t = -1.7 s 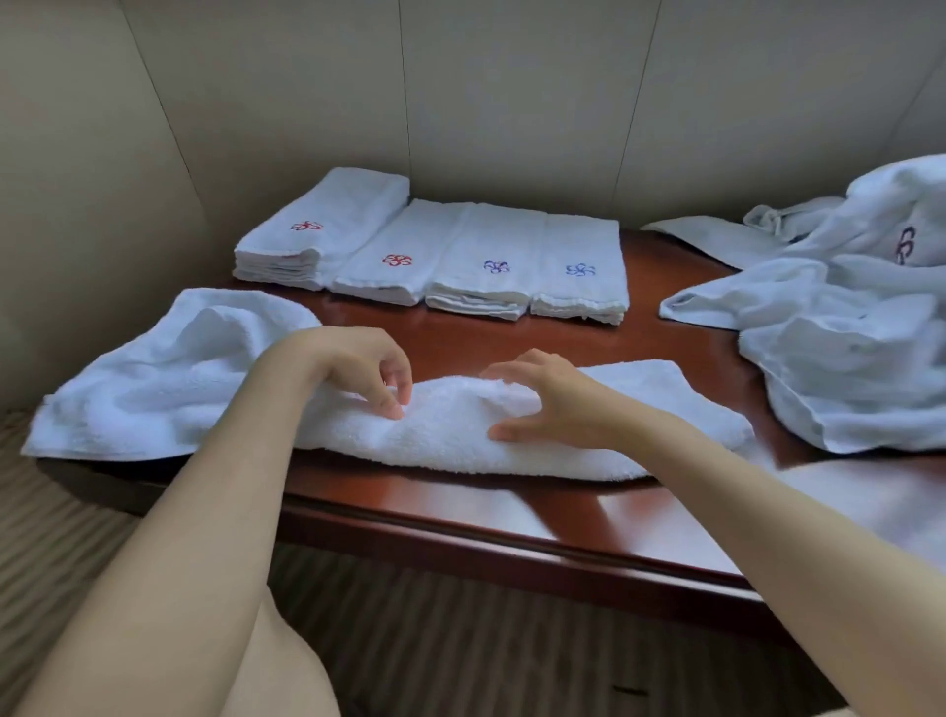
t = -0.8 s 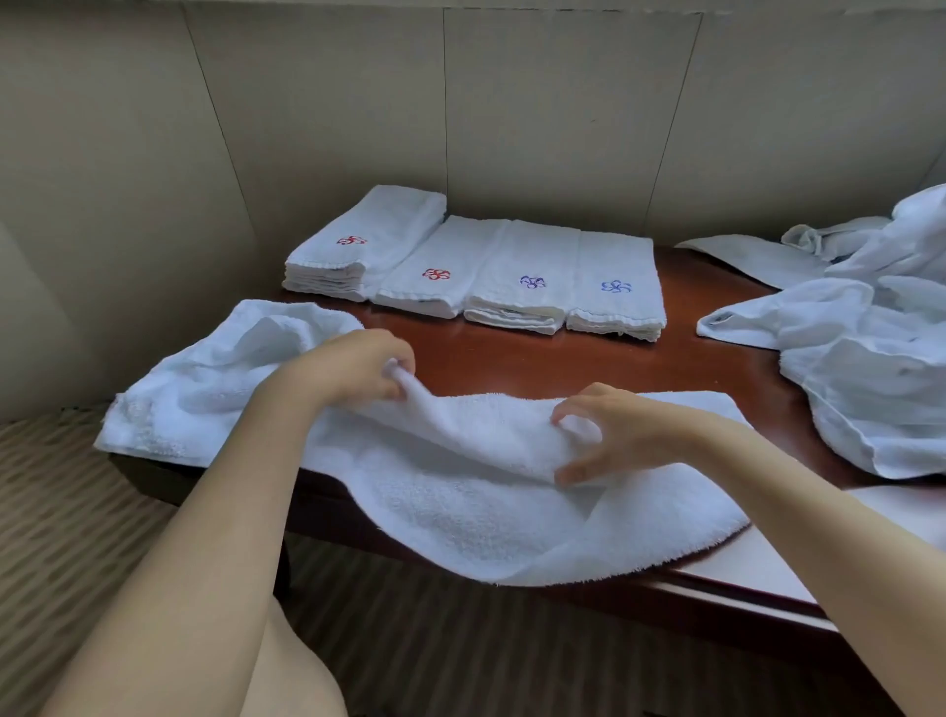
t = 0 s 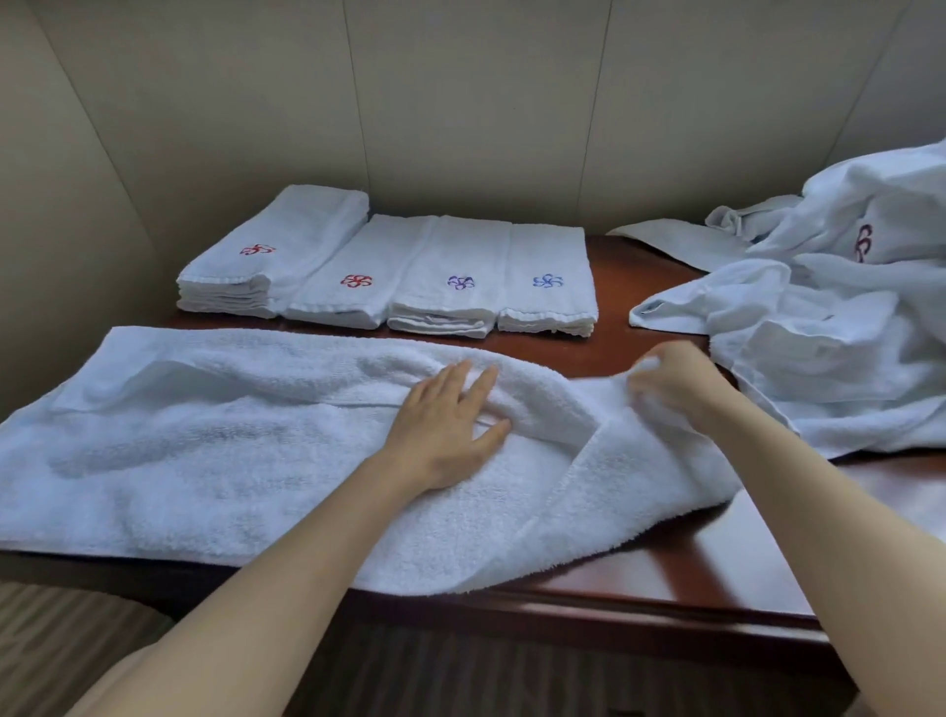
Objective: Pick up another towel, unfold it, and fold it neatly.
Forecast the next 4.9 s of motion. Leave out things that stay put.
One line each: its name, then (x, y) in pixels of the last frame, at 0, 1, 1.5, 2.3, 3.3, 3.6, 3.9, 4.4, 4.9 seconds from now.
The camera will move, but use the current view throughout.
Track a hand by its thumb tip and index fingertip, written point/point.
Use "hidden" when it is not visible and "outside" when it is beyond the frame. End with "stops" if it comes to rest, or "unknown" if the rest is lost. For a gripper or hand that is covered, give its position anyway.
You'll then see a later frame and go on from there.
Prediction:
white towel with purple flower: (355, 451) (404, 456) (390, 463) (344, 442) (382, 462) (378, 467) (407, 463) (419, 465) (416, 462)
left hand: (506, 419)/(495, 360) (598, 461)/(608, 457) (136, 404)/(127, 386) (52, 373)/(22, 368) (371, 406)/(358, 416) (460, 349)/(458, 324) (532, 403)/(524, 364) (595, 412)/(581, 369) (588, 409)/(580, 368)
right hand: (629, 382)/(632, 385) (635, 382)/(641, 382) (231, 398)/(235, 374) (185, 394)/(199, 370) (396, 425)/(406, 414) (511, 368)/(513, 367) (658, 395)/(661, 370) (697, 380)/(711, 369) (715, 370)/(714, 359)

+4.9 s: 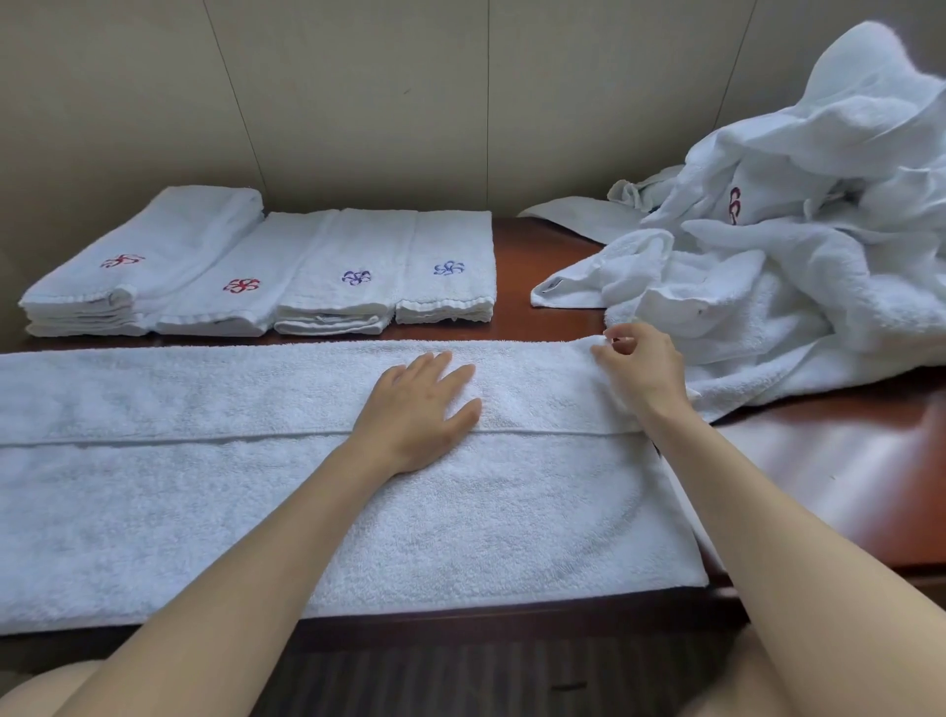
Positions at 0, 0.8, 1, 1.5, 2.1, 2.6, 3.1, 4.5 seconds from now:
white towel with purple flower: (303, 473) (303, 477) (298, 476) (284, 477) (240, 458) (215, 459) (196, 469) (227, 407)
left hand: (477, 396)/(473, 355) (460, 390)/(455, 348) (447, 391)/(438, 346) (311, 392)/(307, 353) outside outside outside (92, 355)/(96, 316)
right hand: (603, 343)/(605, 331) (539, 349)/(525, 326) (517, 370)/(526, 345) (347, 410)/(338, 399) outside outside outside (157, 391)/(165, 358)

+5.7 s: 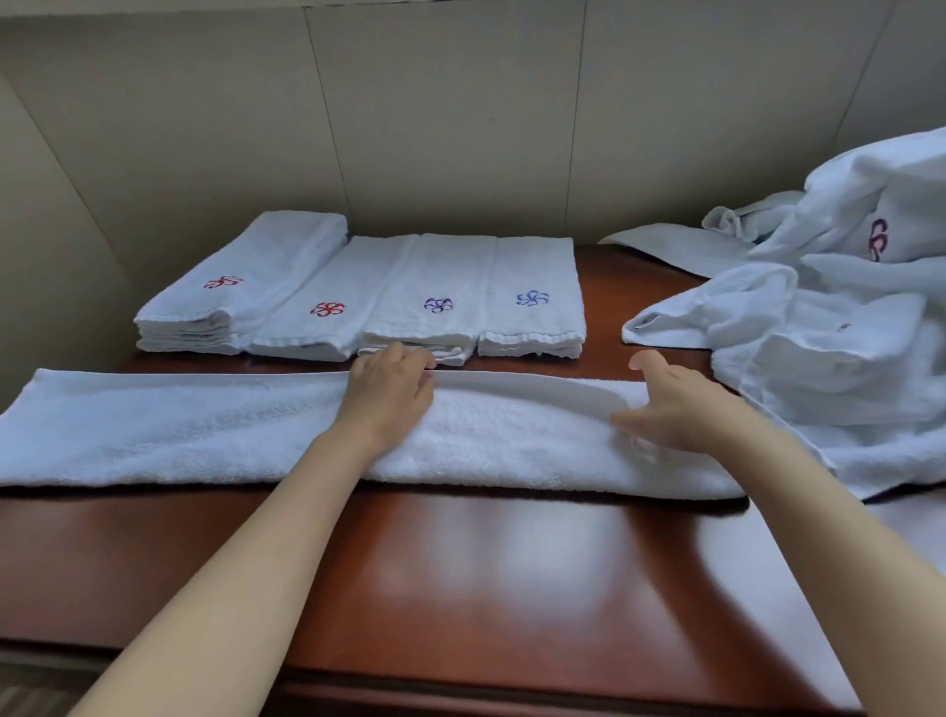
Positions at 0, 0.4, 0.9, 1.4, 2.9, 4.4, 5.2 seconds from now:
white towel with purple flower: (377, 429) (379, 431) (373, 430) (368, 426) (246, 416) (555, 417) (550, 425)
left hand: (422, 368)/(424, 357) (481, 402)/(505, 367) (549, 427)/(544, 379) (470, 403)/(456, 367) outside (414, 394)/(380, 345) (412, 382)/(390, 405)
right hand: (612, 413)/(632, 369) (673, 391)/(687, 348) (593, 401)/(597, 394) (512, 382)/(521, 350) (22, 338)/(64, 369) (705, 382)/(710, 393) (738, 401)/(745, 367)

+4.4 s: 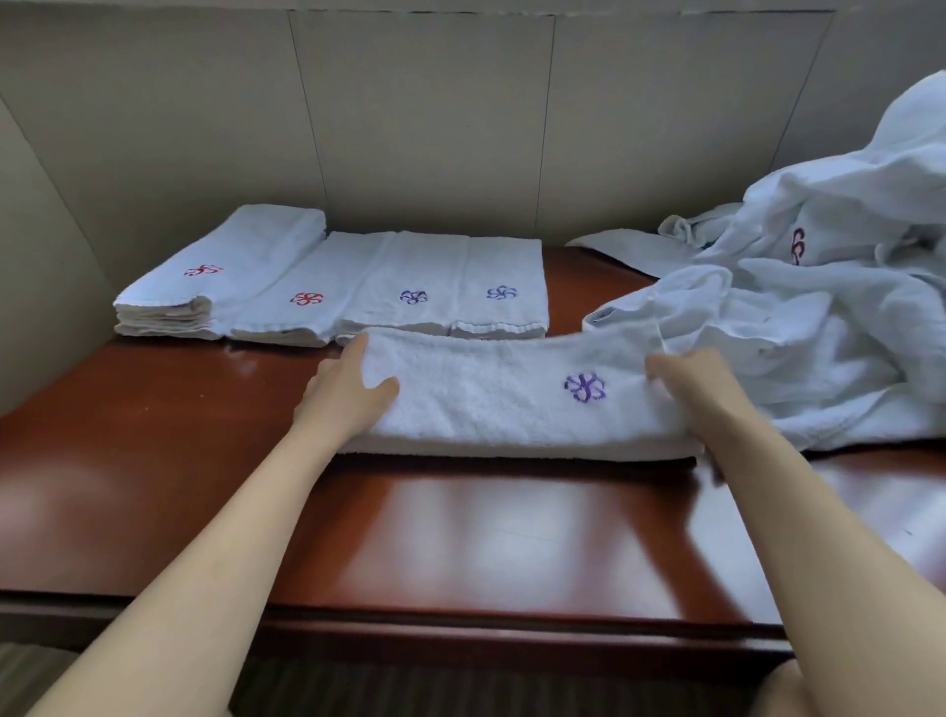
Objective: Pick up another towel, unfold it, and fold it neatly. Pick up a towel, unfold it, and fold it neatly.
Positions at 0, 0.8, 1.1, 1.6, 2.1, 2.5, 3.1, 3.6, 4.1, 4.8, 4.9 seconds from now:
white towel with purple flower: (517, 396) (514, 404) (506, 404) (511, 401) (462, 310) (350, 153) (398, 195) (413, 263) (422, 263) (428, 247) (428, 247)
left hand: (390, 375)/(358, 330) (388, 364)/(367, 387) (391, 374)/(375, 384) (399, 364)/(391, 363) (410, 168)/(402, 98) (336, 261)/(350, 237) (361, 264)/(374, 270) (381, 287)/(391, 288) (389, 282)/(397, 279) (427, 289)/(424, 270) (493, 270)/(488, 247)
right hand: (648, 365)/(651, 375) (677, 383)/(684, 354) (605, 373)/(605, 391) (609, 372)/(612, 365) (413, 198)/(409, 137) outside (425, 73)/(442, 89) (425, 214)/(446, 226) (459, 224)/(481, 212) (502, 274)/(498, 274) (603, 276)/(602, 255)

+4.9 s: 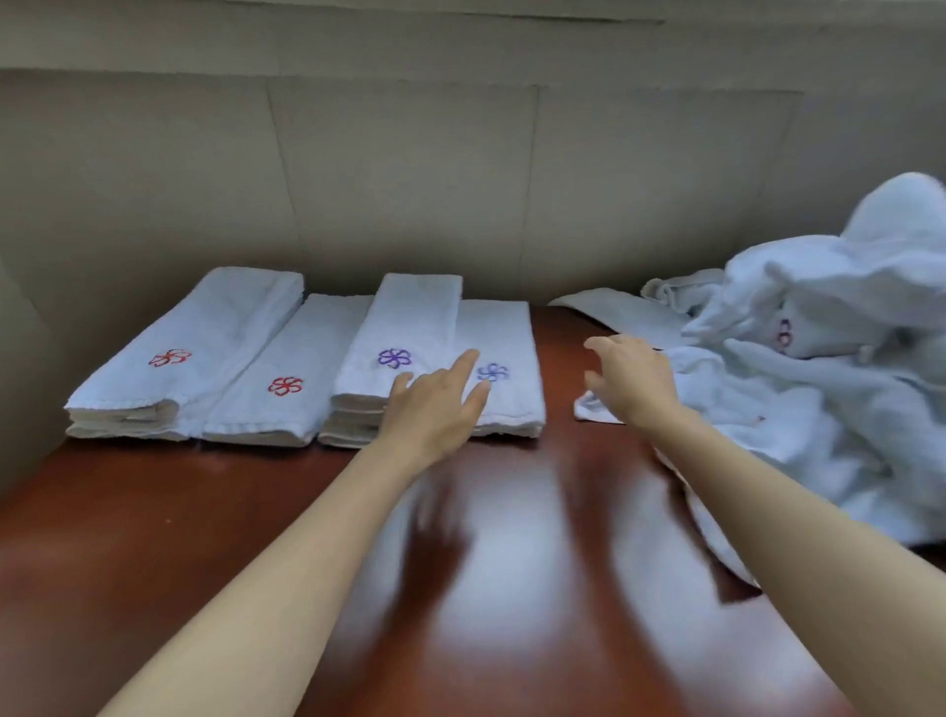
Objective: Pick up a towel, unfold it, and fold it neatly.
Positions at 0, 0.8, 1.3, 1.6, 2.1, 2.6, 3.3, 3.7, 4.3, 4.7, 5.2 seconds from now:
white towel with crimson flower: (835, 273) (835, 273) (835, 273) (843, 274) (820, 297) (743, 462) (614, 373) (505, 377) (266, 422) (315, 562) (342, 519)
white towel with red flower: (813, 466) (794, 528) (756, 526) stops
left hand: (487, 379)/(479, 348) (810, 425)/(846, 465) (822, 378)/(813, 357) (866, 304)/(856, 269) (828, 312)/(807, 315) (771, 362)/(733, 381) (583, 399)/(587, 374) (458, 376)/(471, 322) (40, 506)/(77, 471) (150, 666)/(199, 598) (24, 569)/outside
right hand: (596, 371)/(593, 346) (801, 412)/(782, 446) outside/(938, 344) outside/(942, 319) (910, 343)/outside (800, 462)/(850, 491) (783, 444)/(786, 404) (575, 402)/(596, 407) (367, 442)/(386, 431) (385, 605)/(423, 556) (173, 569)/(177, 513)

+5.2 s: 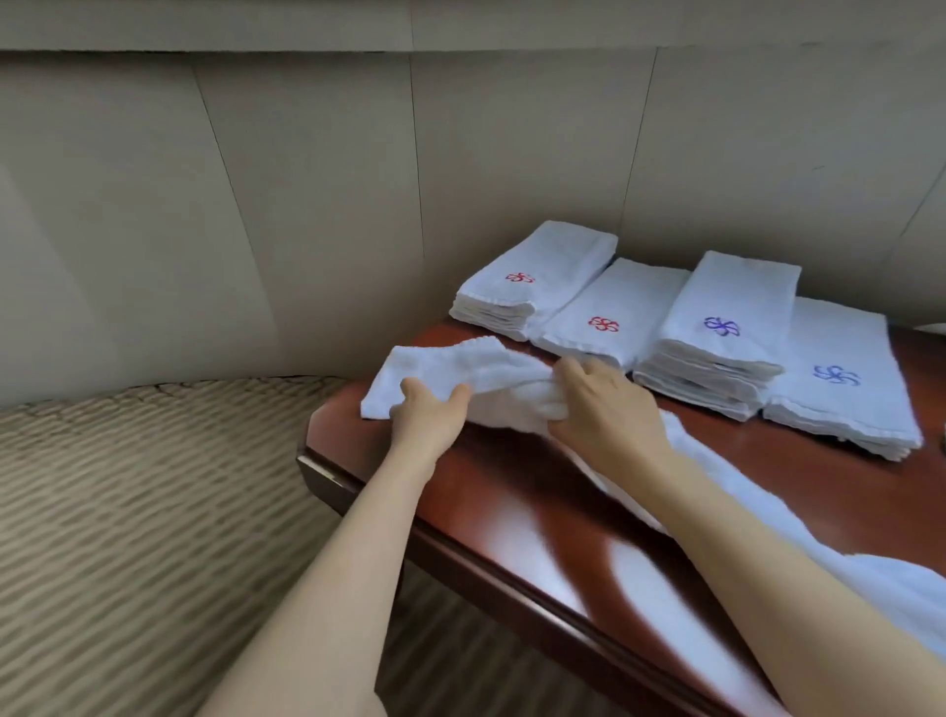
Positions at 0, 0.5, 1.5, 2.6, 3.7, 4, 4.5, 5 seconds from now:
white towel with crimson flower: (650, 451) (591, 513) (649, 511) (787, 526) (726, 509) (709, 494) (712, 498) (736, 499)
left hand: (460, 380)/(414, 381) (417, 398)/(393, 373) (552, 400)/(541, 375) (874, 498)/(786, 536) (505, 398)/(501, 391) (469, 342)/(465, 334) (506, 415)/(512, 435) (530, 364)/(539, 378)
right hand: (551, 419)/(560, 380) (491, 480)/(499, 455) (645, 443)/(655, 468) outside (554, 442)/(544, 428) (579, 431)/(589, 413) (529, 449)/(526, 437) (607, 414)/(604, 419)

